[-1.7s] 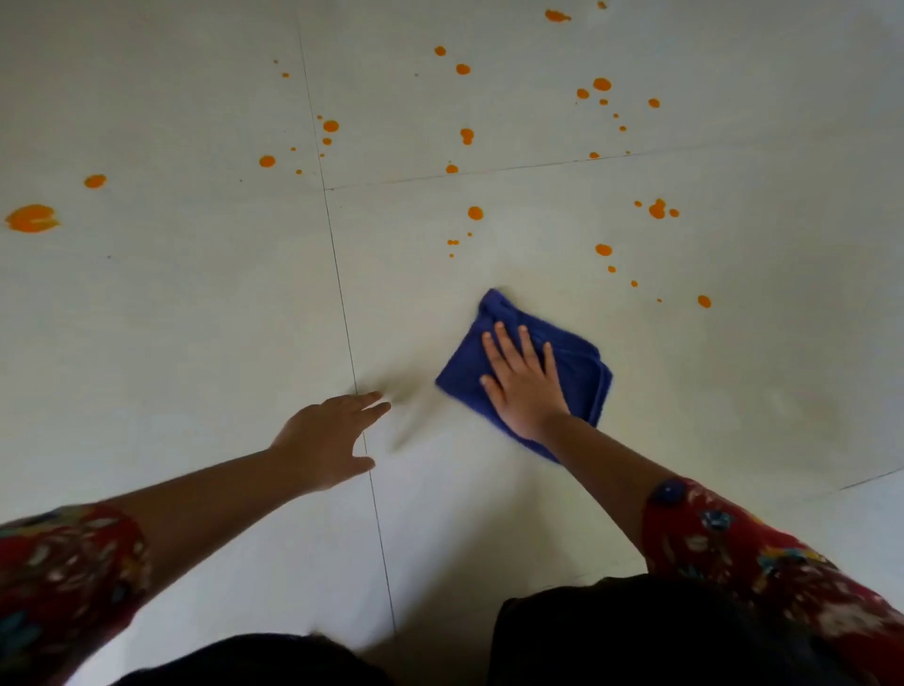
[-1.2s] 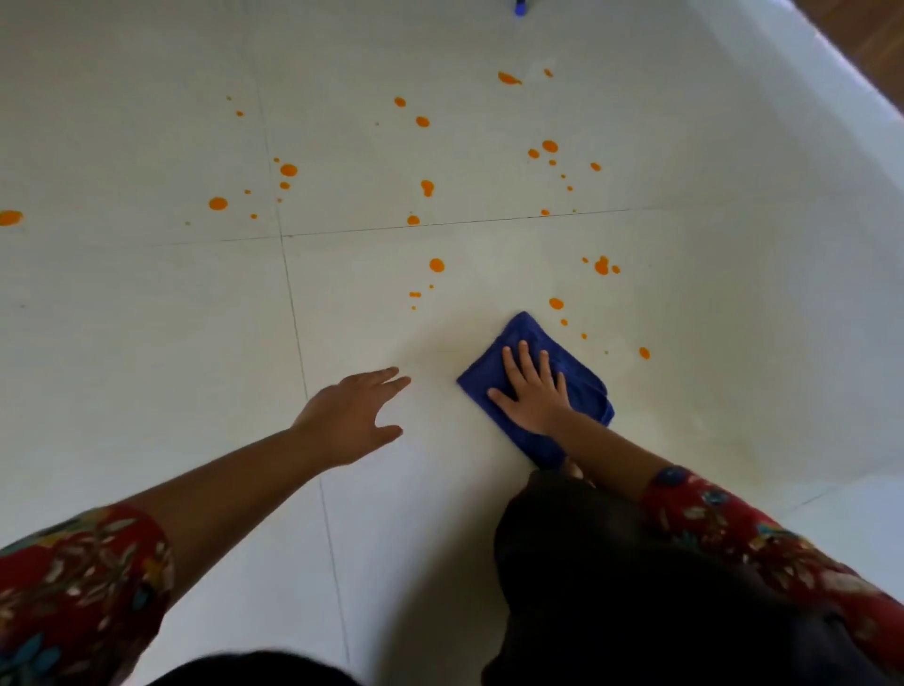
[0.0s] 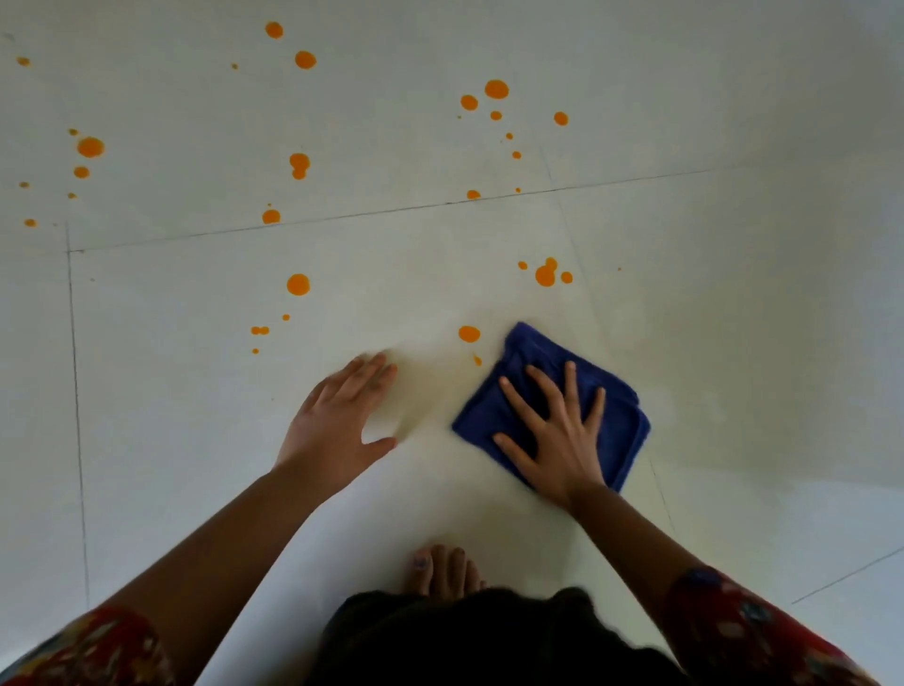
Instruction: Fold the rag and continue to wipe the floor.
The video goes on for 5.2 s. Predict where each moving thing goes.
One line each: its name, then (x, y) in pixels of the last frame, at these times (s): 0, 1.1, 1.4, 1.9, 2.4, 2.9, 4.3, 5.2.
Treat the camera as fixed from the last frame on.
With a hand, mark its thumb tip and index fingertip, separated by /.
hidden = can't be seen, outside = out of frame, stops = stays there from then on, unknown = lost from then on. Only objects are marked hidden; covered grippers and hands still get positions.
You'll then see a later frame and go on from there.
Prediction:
blue rag: (554, 410) (522, 410) (500, 378) (584, 365) (536, 319) (534, 318) (548, 295) (519, 346)
left hand: (398, 434)/(391, 358) (388, 383)/(372, 312) (398, 378)/(385, 307) (430, 354)/(421, 299) (426, 345)/(422, 307) (427, 340)/(420, 310) (336, 367)/(333, 330) (329, 385)/(336, 350)
right hand: (501, 430)/(511, 379) (481, 428)/(470, 390) (455, 392)/(454, 350) (544, 358)/(554, 324) (496, 329)/(498, 291) (490, 334)/(495, 292) (502, 293)/(512, 257) (476, 361)/(469, 318)

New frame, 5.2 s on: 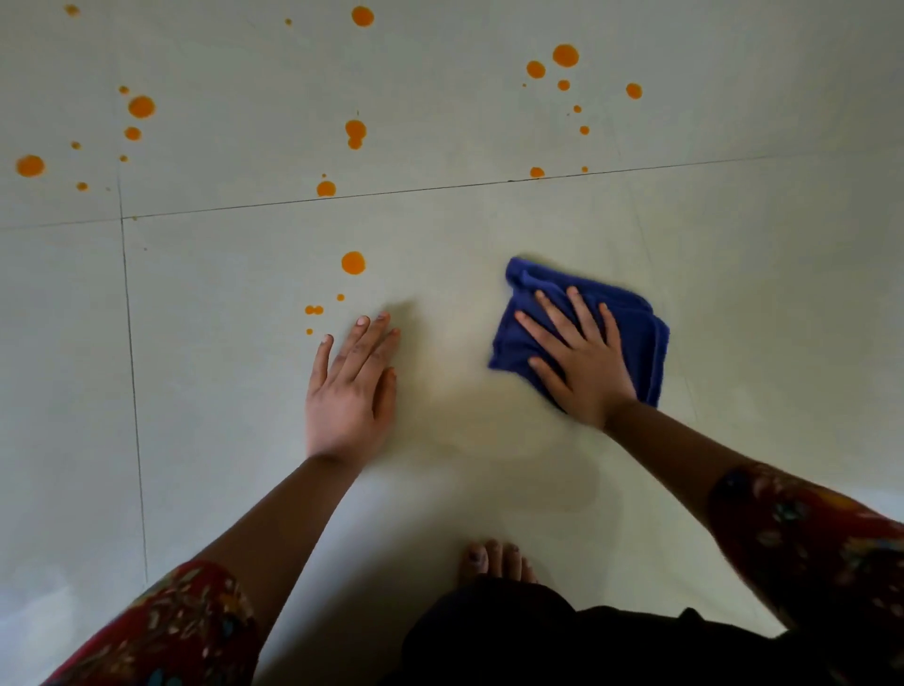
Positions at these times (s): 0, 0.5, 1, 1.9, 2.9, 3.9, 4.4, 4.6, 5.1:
blue rag: (582, 337) (503, 326) (446, 343) (412, 305) (185, 281) (80, 260) (62, 258) (25, 251) outside
left hand: (383, 367)/(391, 331) (239, 452)/(260, 387) (197, 427)/(180, 356) (202, 419)/(186, 358) (5, 438)/outside outside outside outside outside
right hand: (534, 350)/(528, 304) (446, 338)/(446, 290) (397, 345)/(385, 302) (367, 325)/(344, 288) (120, 282)/(108, 231) (20, 306)/outside (8, 309)/outside outside outside

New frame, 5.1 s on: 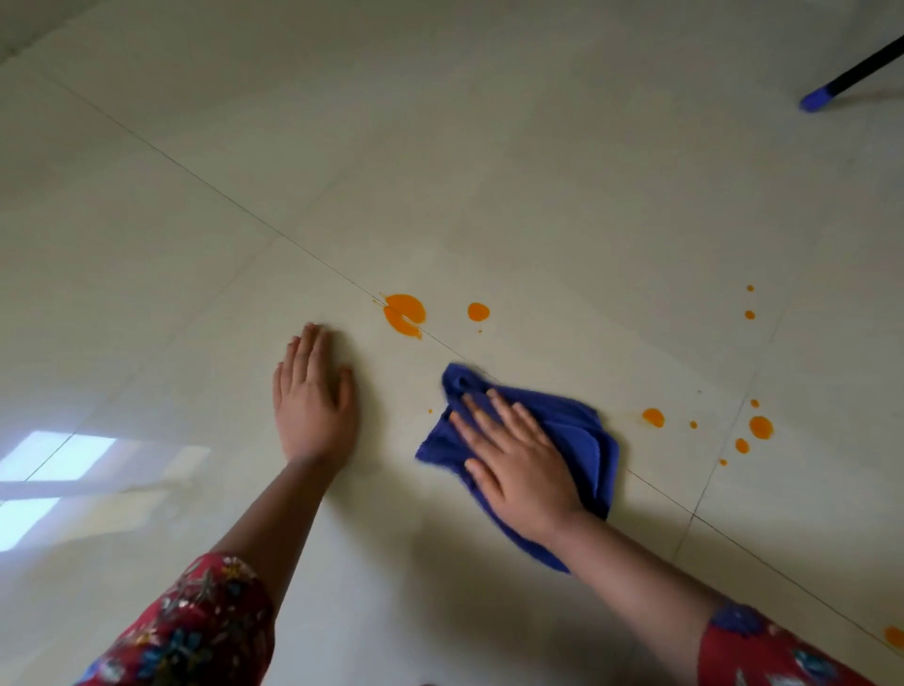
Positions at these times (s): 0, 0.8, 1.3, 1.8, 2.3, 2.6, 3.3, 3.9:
blue rag: (525, 458) (484, 317) (492, 284) (467, 294) (370, 307) (580, 247) (518, 340) (457, 394)
left hand: (343, 372)/(326, 333) (319, 369)/(306, 327) (332, 369)/(319, 326) (334, 364)/(319, 326) (331, 367)/(317, 330) (349, 365)/(319, 328) (364, 367)/(348, 328) (340, 372)/(340, 332)
right hand: (468, 457)/(455, 412) (434, 300)/(446, 264) (440, 272)/(453, 236) (425, 276)/(435, 242) (324, 316)/(307, 283) (535, 232)/(548, 200) (472, 347)/(459, 305) (412, 410)/(388, 373)

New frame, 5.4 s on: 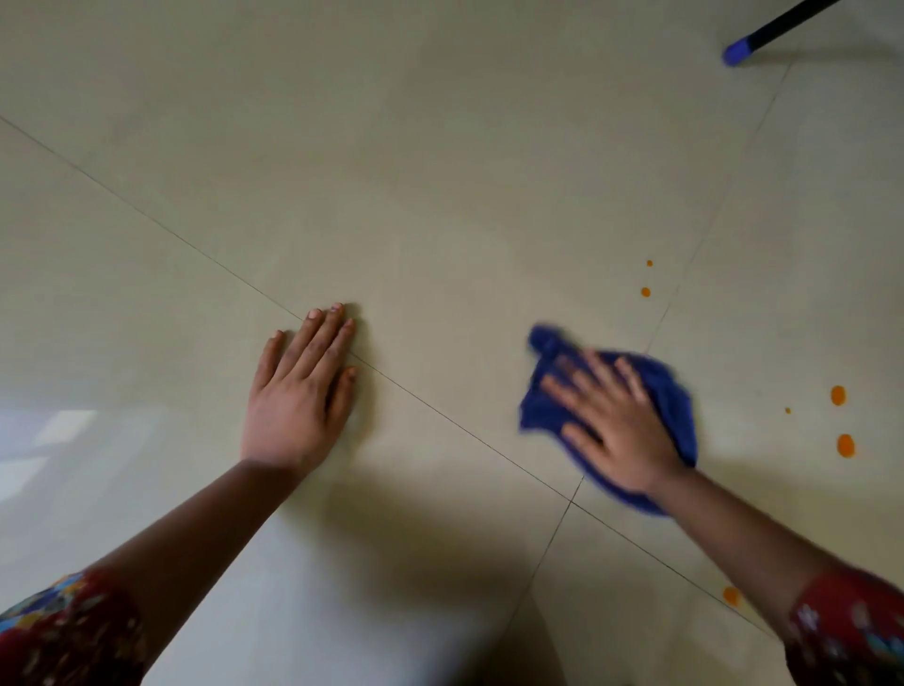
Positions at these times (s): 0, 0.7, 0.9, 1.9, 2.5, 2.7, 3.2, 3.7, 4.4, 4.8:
blue rag: (613, 416) (601, 465) (694, 443) (664, 401) (655, 385) (686, 301) (709, 397) (707, 447) (756, 429) (767, 433)
left hand: (347, 369)/(345, 321) (509, 383)/(503, 329) (514, 391)/(506, 334) (514, 390)/(505, 331) (513, 391)/(505, 333) (515, 392)/(508, 332) (503, 377)/(492, 319) (524, 407)/(528, 361) (592, 481)/(586, 413) (597, 497)/(586, 414)
right hand: (563, 418)/(547, 371) (551, 472)/(533, 422) (639, 430)/(630, 384) (616, 385)/(611, 341) (611, 371)/(607, 327) (653, 268)/(667, 235) (665, 370)/(672, 329) (660, 424)/(663, 378) (735, 391)/(759, 363) (747, 391)/(776, 371)

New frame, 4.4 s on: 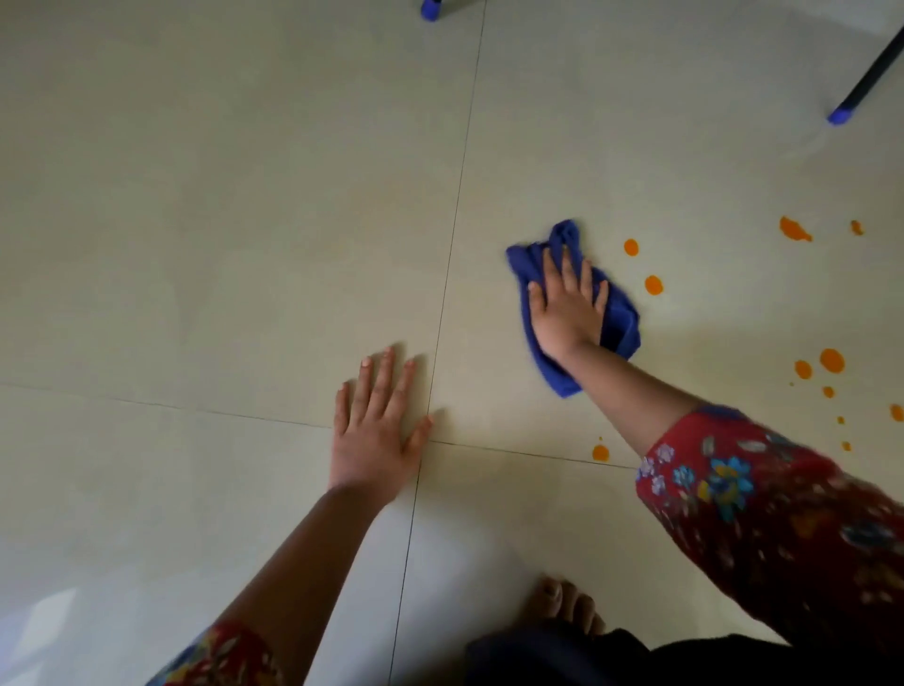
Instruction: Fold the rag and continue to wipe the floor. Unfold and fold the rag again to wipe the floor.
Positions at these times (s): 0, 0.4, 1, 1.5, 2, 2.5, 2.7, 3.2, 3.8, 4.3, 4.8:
blue rag: (571, 307) (585, 305) (489, 445) (537, 472) (526, 431) (463, 456) (464, 456) (454, 443) (470, 431) (552, 400) (533, 321)
left hand: (428, 415)/(405, 359) (444, 426)/(409, 361) (394, 476)/(408, 472) (519, 436)/(526, 441) (432, 382)/(452, 383) (350, 445)/(413, 377) (381, 458)/(413, 456) (286, 424)/(362, 399) (447, 407)/(449, 351) (570, 320)/(557, 340) (441, 219)/(462, 251)
right hand: (536, 283)/(550, 252) (549, 280)/(570, 252) (500, 432)/(511, 402) (547, 479)/(540, 431) (638, 413)/(624, 388) (570, 464)/(561, 470) (572, 422)/(571, 416) (543, 373)/(541, 350) (530, 358)/(563, 344) (576, 231)/(558, 247) (574, 306)/(581, 285)

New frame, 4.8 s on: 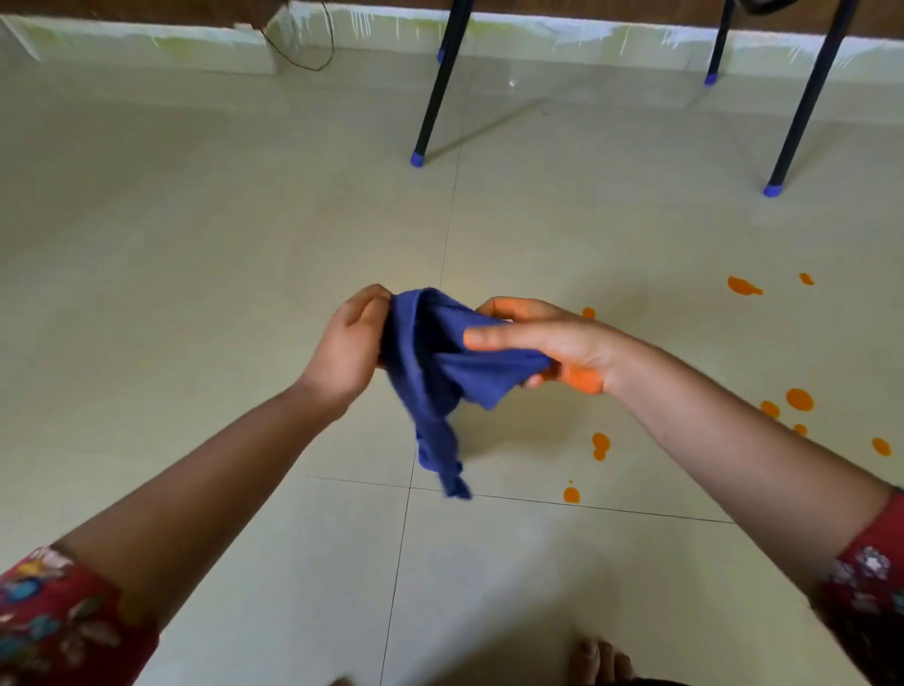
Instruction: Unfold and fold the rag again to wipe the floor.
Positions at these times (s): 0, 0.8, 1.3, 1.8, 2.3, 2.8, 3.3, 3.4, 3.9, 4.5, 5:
blue rag: (445, 365) (415, 363) (407, 434) (408, 387) (435, 367) (455, 383) (450, 379) (453, 369) (539, 422) (515, 378) (468, 372)
left hand: (383, 303)/(393, 322) (306, 322)/(345, 344) (289, 391)/(284, 390) (290, 336)/(291, 333) (308, 367)/(301, 367) (462, 336)/(464, 344) (392, 334)/(414, 340) (387, 339)/(411, 345) (481, 368)/(488, 371) (462, 318)/(477, 335) (426, 319)/(439, 331)
right hand: (458, 349)/(474, 338) (580, 284)/(523, 314) (543, 357)/(539, 358) (557, 350)/(551, 322) (574, 312)/(567, 312) (473, 317)/(435, 334) (516, 376)/(532, 361) (521, 377)/(547, 359) (611, 448)/(616, 430) (605, 380)/(602, 385) (545, 421)/(565, 426)

